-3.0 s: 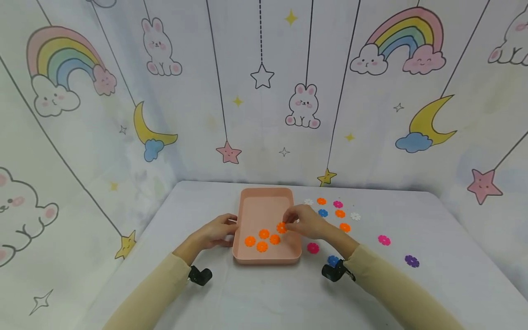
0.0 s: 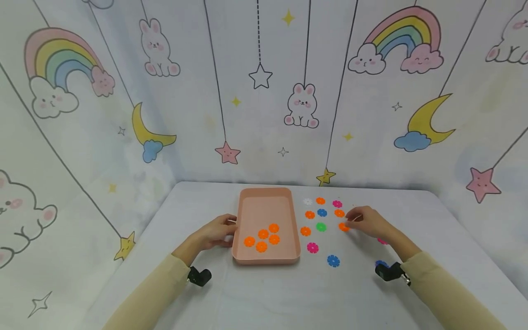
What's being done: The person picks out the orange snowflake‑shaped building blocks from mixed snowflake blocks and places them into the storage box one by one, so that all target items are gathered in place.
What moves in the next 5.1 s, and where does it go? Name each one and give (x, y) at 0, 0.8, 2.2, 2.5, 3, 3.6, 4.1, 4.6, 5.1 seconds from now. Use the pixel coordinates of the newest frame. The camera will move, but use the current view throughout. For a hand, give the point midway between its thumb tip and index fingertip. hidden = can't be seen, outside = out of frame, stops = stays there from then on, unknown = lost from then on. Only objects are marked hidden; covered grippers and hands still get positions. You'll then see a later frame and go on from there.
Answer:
orange snowflake block: (344, 226) (344, 226) (292, 210) (277, 214) (257, 223) (253, 229) stops
right hand: (348, 222) (348, 228) (298, 211) (281, 213) (262, 222) (258, 226) (261, 222) (295, 211) (335, 205)

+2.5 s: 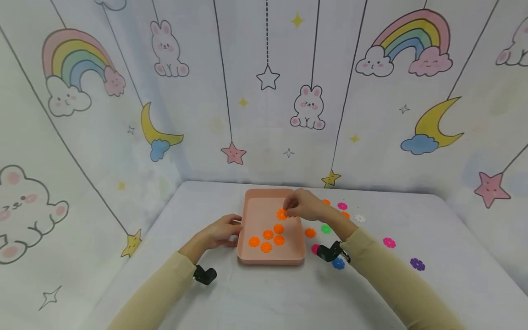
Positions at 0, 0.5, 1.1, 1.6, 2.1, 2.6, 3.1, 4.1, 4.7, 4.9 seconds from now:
orange snowflake block: (282, 214) (262, 223) (258, 229) stops
orange snowflake block: (346, 215) (346, 215) (346, 215) (346, 215) (346, 215) (346, 215) (344, 215) (340, 210) (305, 204) (294, 205)
right hand: (287, 214) (267, 222) (263, 226) (266, 223) (300, 212) (341, 207) (350, 214) (345, 209) (310, 203) (298, 204)

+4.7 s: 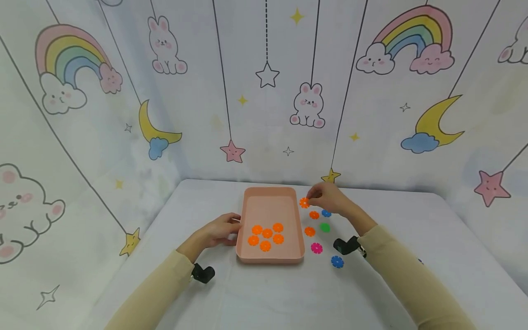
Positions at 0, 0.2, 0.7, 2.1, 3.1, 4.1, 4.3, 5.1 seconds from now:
orange snowflake block: (304, 203) (293, 204) (272, 213) (265, 222) stops
orange snowflake block: (325, 201) (325, 201) (325, 201) (325, 201) (324, 201) (326, 199) (324, 197) (289, 208)
right hand: (310, 202) (297, 203) (276, 211) (285, 206) (328, 200) (331, 198) (329, 196) (293, 208)

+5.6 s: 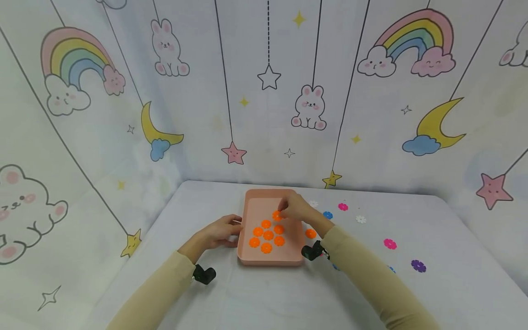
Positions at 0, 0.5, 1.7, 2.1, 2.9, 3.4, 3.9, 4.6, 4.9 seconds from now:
orange snowflake block: (311, 234) (311, 234) (311, 234) (311, 234) (311, 233) (312, 233) (293, 215) (263, 215) (256, 218)
right hand: (281, 214) (282, 216) (302, 208) (316, 222) (314, 233) (316, 230) (297, 216) (267, 214) (260, 217)

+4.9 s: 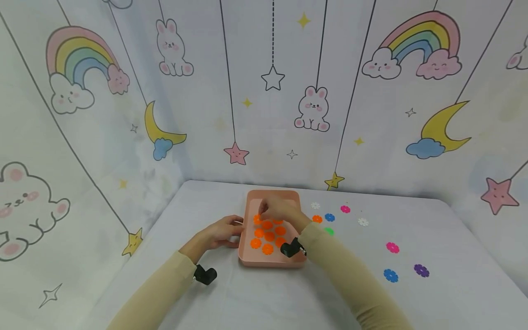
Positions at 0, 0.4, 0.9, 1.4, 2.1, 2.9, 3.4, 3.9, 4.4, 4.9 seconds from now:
orange snowflake block: (317, 219) (317, 219) (317, 219) (317, 219) (317, 219) (317, 219) (317, 219) (317, 218) (319, 218) (307, 210)
right hand: (262, 218) (260, 220) (260, 220) (260, 220) (276, 210) (321, 214) (322, 219) (321, 218) (324, 216) (312, 209)

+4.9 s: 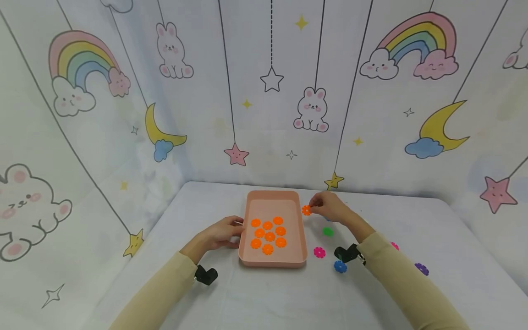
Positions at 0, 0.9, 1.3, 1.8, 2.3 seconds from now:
orange snowflake block: (306, 210) (275, 209) (267, 211) (265, 214) (266, 215)
right hand: (311, 209) (279, 208) (271, 210) (271, 212) (278, 205)

